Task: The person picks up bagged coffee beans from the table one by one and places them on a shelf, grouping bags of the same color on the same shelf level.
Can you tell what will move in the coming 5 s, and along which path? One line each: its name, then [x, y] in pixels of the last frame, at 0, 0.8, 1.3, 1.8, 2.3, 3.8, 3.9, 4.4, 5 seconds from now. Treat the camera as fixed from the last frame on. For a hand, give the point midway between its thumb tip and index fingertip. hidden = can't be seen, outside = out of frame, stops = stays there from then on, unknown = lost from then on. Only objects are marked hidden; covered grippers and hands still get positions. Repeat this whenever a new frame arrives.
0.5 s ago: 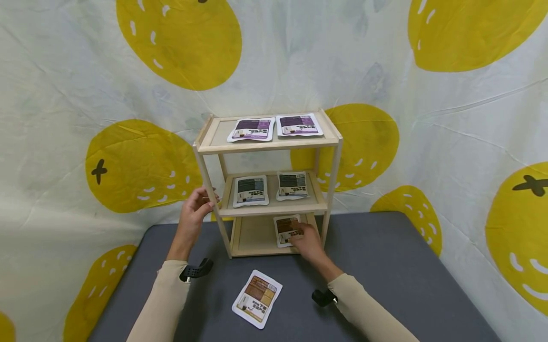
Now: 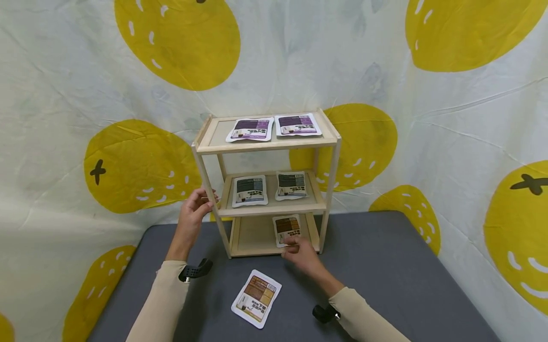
brown and white coffee bag: [257, 298] [257, 298] [256, 299] [254, 302] [257, 303] [262, 298] [262, 295] [261, 287] [262, 280]
right hand: [289, 250] [276, 273] [269, 283] [270, 288] [269, 283] [268, 289] [268, 288] [269, 283] [270, 274]

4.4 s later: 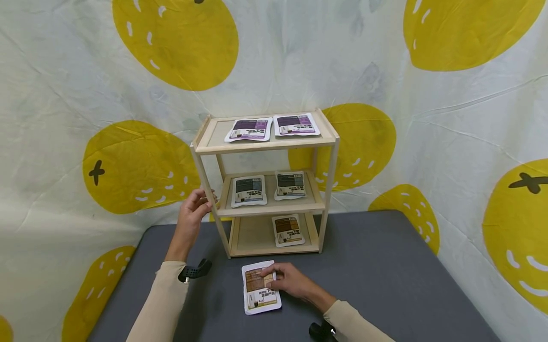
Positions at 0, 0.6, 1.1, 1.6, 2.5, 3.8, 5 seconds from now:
brown and white coffee bag: [260, 287] [262, 280] [261, 268] [260, 259] [258, 241] [255, 229] [254, 229]
right hand: [269, 283] [269, 274] [270, 264] [270, 256] [267, 238] [267, 223] [267, 225]

